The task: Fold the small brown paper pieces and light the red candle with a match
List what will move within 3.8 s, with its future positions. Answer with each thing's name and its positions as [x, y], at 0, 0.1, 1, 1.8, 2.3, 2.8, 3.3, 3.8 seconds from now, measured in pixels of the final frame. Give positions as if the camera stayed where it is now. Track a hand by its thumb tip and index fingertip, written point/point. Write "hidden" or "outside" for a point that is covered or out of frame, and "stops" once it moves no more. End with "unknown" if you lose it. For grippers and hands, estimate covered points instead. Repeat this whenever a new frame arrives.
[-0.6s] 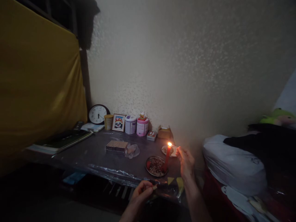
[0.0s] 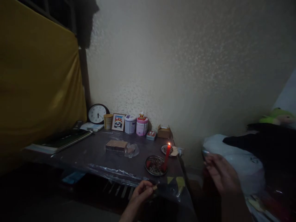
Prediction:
wooden matchstick: [197, 154] [203, 156] hidden [195, 166] [192, 169] [189, 165] [180, 158] hidden
left hand: [151, 188]/[151, 188] [151, 189]/[151, 188] [152, 189]/[151, 189] [152, 191]/[152, 190] [152, 192]/[152, 191] [152, 191]/[152, 191] [153, 191]/[152, 191] [154, 192]/[154, 193]
right hand: [212, 156]/[213, 158] [212, 160]/[215, 162] [204, 170]/[206, 171] [200, 168]/[201, 170] [196, 170]/[197, 171] [192, 167]/[194, 168] [183, 158]/[182, 159] [177, 152]/[178, 151]

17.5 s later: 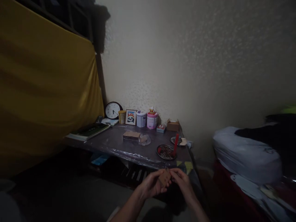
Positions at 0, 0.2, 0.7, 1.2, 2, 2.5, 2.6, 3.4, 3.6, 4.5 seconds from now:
right hand: [170, 170]/[170, 172] [170, 170]/[170, 172] [168, 174]/[166, 175] [168, 177]/[167, 180] [169, 178]/[167, 180] [169, 178]/[168, 182] [169, 178]/[168, 182] [169, 178]/[168, 182] [169, 178]/[168, 182] [171, 177]/[169, 180]

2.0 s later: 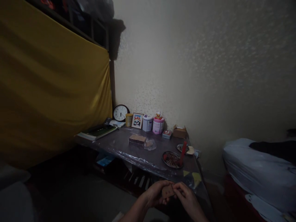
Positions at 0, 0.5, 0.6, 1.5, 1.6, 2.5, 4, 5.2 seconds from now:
small brown matchbox: [167, 192] [168, 192] [168, 192] [169, 194] [169, 194] [173, 191] [172, 184] [172, 185]
left hand: [169, 182]/[176, 186] [170, 182]/[175, 185] [171, 182]/[175, 185] [172, 188]/[175, 185] [172, 188]/[175, 185] [171, 193]/[175, 183] [170, 187]/[172, 177] [171, 189]/[172, 179]
right hand: [174, 188]/[172, 191] [175, 189]/[173, 193] [174, 189]/[173, 193] [174, 189]/[173, 193] [175, 189]/[173, 193] [176, 188]/[174, 191] [180, 185]/[178, 186] [177, 185]/[178, 189]

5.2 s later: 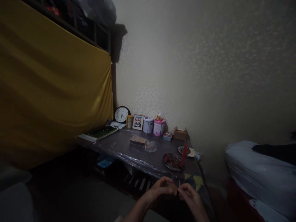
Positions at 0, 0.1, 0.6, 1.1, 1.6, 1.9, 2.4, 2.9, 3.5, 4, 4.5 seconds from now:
left hand: [172, 192]/[173, 182] [173, 192]/[173, 182] [174, 195]/[175, 185] [175, 199]/[176, 188] [174, 195]/[176, 187] [174, 192]/[175, 187] [174, 191]/[175, 188] [172, 190]/[173, 186] [173, 194]/[174, 187] stops
right hand: [178, 189]/[179, 193] [178, 189]/[179, 193] [178, 189]/[180, 192] [179, 189]/[181, 192] [180, 188]/[182, 192] [180, 187]/[182, 191] [180, 187]/[180, 184] [181, 186]/[182, 181] [180, 188]/[179, 185] [179, 188]/[180, 189] [179, 188]/[180, 190]

